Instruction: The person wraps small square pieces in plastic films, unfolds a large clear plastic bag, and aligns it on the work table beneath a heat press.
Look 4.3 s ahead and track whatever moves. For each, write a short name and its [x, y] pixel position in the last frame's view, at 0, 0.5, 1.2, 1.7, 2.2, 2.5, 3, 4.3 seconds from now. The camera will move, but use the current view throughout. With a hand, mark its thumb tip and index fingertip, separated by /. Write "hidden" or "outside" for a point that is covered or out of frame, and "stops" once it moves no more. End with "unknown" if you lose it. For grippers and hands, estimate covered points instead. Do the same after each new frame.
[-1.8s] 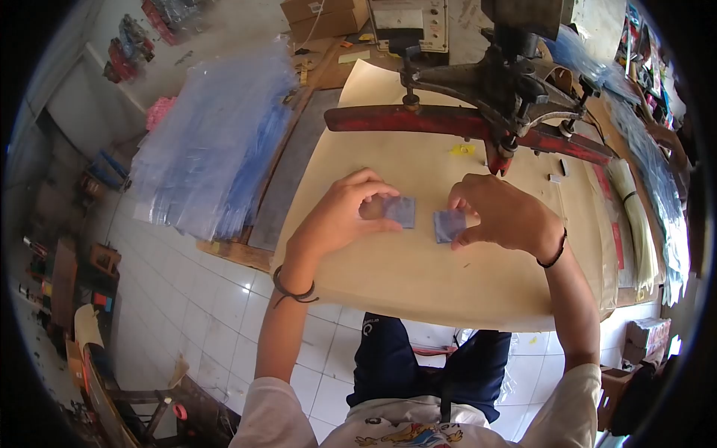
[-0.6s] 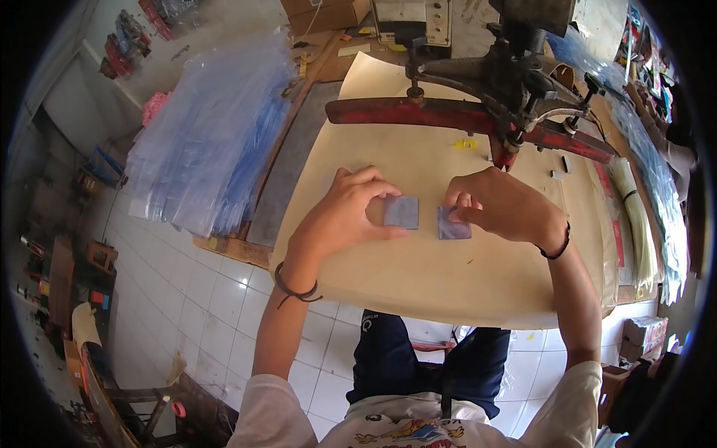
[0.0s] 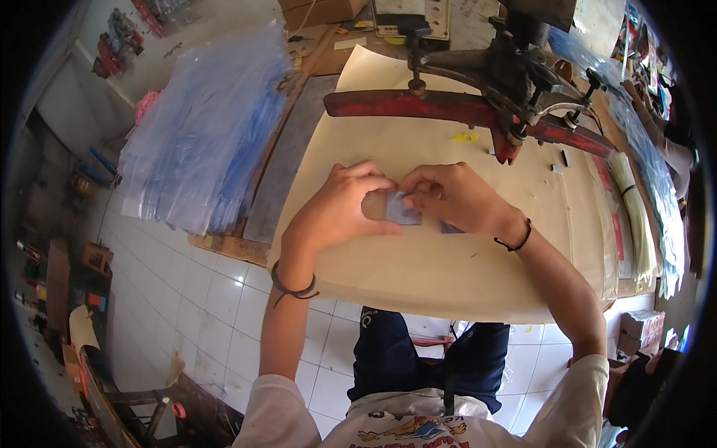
small clear plastic film square: hidden hidden hidden [352, 178] [397, 190] [405, 189] [412, 192] hidden
left hand: [395, 233]/[389, 188] [396, 230]/[391, 188] [387, 202]/[374, 157] [353, 171]/[340, 148] [386, 168]/[395, 156] [363, 157]/[371, 147] [386, 168]/[385, 148] [346, 128]/[348, 123]
right hand: [411, 204]/[409, 194] [409, 202]/[411, 188] [416, 217]/[412, 190] [419, 201]/[417, 183] [414, 185]/[414, 165] [419, 171]/[413, 168] [416, 170]/[408, 158] [422, 175]/[419, 170]

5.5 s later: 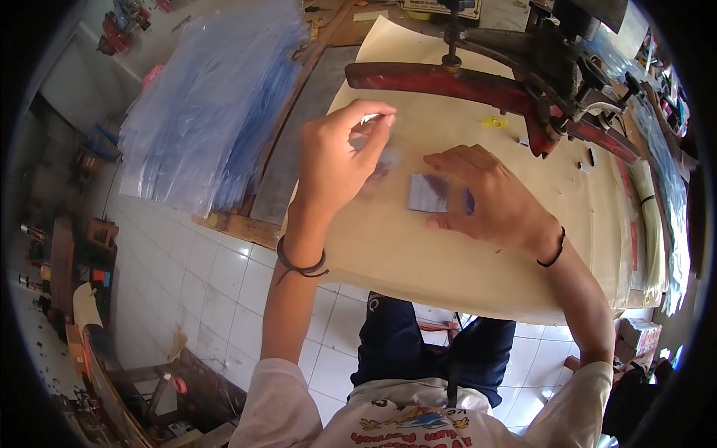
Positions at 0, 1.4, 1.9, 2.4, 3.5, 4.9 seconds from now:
small clear plastic film square: [369, 121] [388, 105] [394, 113] [430, 187] hidden hidden
left hand: [384, 120]/[388, 110] [389, 122]/[379, 78] [393, 131]/[389, 90] [426, 202]/[428, 147] [415, 221]/[418, 173] [408, 227]/[413, 173]
right hand: [440, 218]/[435, 165] [441, 176]/[433, 163] [439, 182]/[435, 169] [448, 166]/[443, 154] [448, 222]/[439, 172] [454, 222]/[463, 200]

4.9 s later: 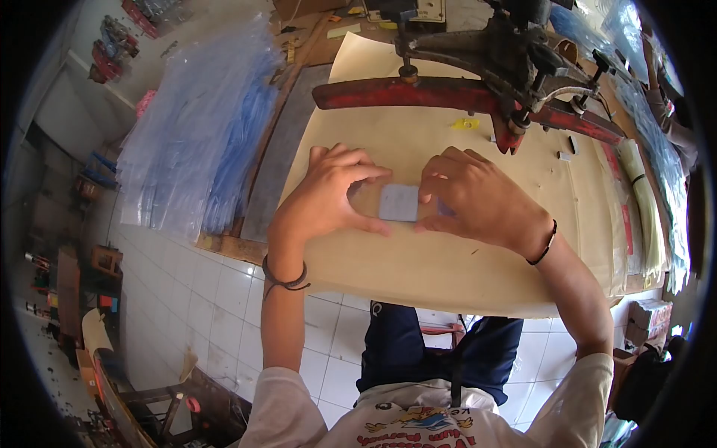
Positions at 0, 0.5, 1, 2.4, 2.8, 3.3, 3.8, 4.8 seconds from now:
loose bunch of clear plastic films: [353, 188] [353, 188] [353, 188] hidden hidden [344, 168] [339, 168] [337, 170]
left hand: [383, 236]/[383, 184] [380, 232]/[372, 198] [385, 226]/[383, 178] [381, 229]/[384, 195] [385, 221]/[383, 194] [370, 174]/[366, 132] [343, 164]/[346, 143] [344, 186]/[326, 160]
right hand: [425, 228]/[432, 205] [425, 227]/[434, 206] [426, 228]/[432, 198] [416, 228]/[421, 205] [414, 229]/[414, 207] [416, 229]/[409, 179] [419, 234]/[403, 175] [419, 239]/[403, 185]

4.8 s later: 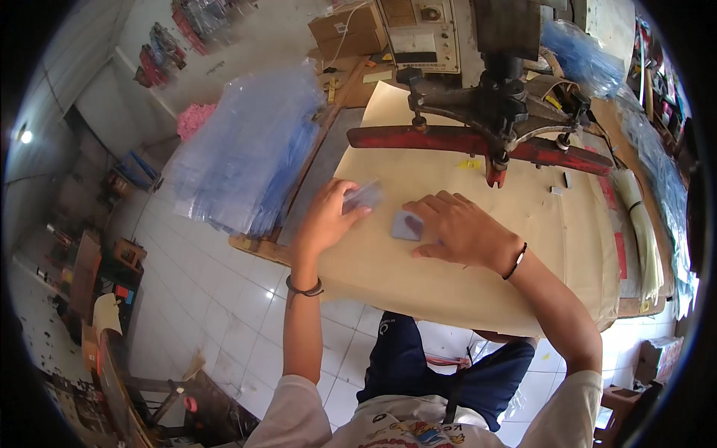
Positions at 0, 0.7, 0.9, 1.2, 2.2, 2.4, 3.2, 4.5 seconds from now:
loose bunch of clear plastic films: [362, 197] [402, 203] [406, 200] [407, 220] [425, 218] [480, 222] [539, 220] [536, 202]
left hand: [366, 210]/[354, 188] [422, 222]/[394, 173] [413, 215]/[391, 178] [380, 211]/[401, 192] [430, 217]/[445, 208] [471, 237]/[471, 229] [523, 233]/[528, 213] [525, 212]/[523, 200]
right hand: [419, 252]/[409, 210] [411, 204]/[411, 180] [417, 196]/[414, 179] [417, 211]/[410, 185] [434, 226]/[419, 186] [493, 230]/[480, 201] [548, 232]/[546, 208] [545, 219]/[545, 202]

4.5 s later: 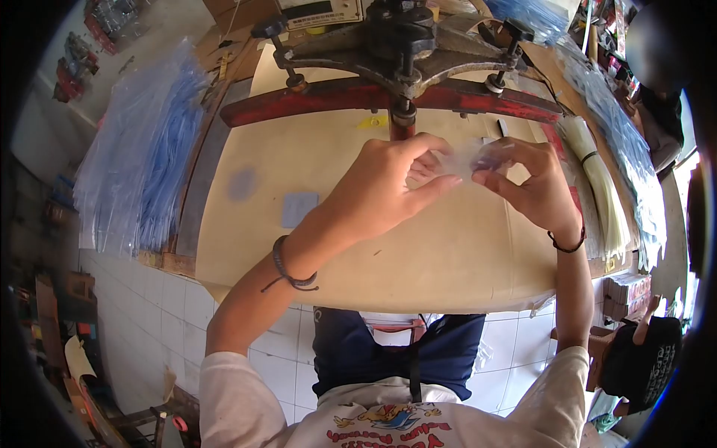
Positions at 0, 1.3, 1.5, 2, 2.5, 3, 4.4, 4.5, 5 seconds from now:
loose bunch of clear plastic films: [462, 161] [450, 176] [453, 166] [447, 175] [449, 172] [446, 171] [483, 175] [492, 166] [476, 196]
left hand: [447, 177]/[444, 161] [442, 188]/[441, 168] [444, 183]/[441, 160] [441, 185]/[438, 164] [441, 182]/[436, 173] [439, 183]/[436, 169] [248, 190]/[233, 165] [249, 191]/[236, 164] [251, 186]/[243, 168]
right hand: [477, 182]/[476, 159] [470, 183]/[466, 162] [478, 175]/[473, 151] [471, 177]/[469, 162] [479, 155]/[474, 149] [473, 171]/[471, 154] [481, 188]/[481, 179] [485, 186]/[482, 174] [480, 213]/[478, 201]

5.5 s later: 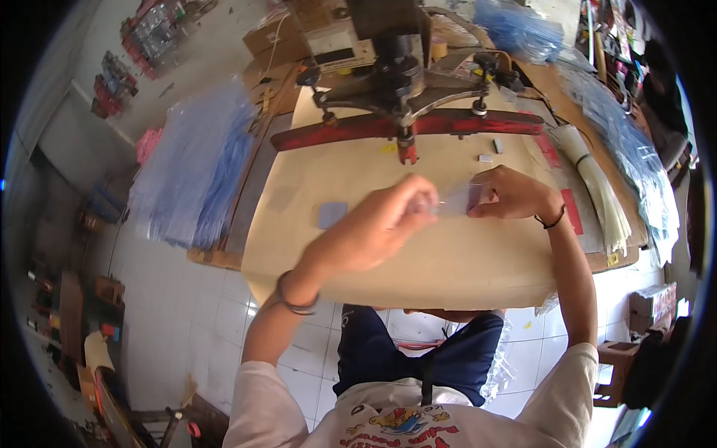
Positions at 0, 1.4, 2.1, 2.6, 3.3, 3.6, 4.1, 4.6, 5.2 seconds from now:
loose bunch of clear plastic films: [463, 199] [479, 183] [473, 177] [473, 179] [470, 175] [469, 179] [472, 174] [477, 173] [477, 192]
left hand: [431, 222]/[428, 205] [477, 203]/[463, 150] [467, 186]/[466, 166] [465, 188]/[466, 174] [467, 183]/[468, 170] [468, 178]/[466, 151] [467, 174]/[471, 162] [468, 179]/[470, 176] [465, 176]/[477, 180]
right hand: [473, 214]/[474, 208] [484, 192]/[481, 181] [485, 183]/[485, 173] [485, 155]/[482, 159] [487, 148]/[488, 155] [489, 156]/[487, 150] [494, 140]/[491, 147] [525, 113]/[518, 121] [484, 148]/[485, 142]

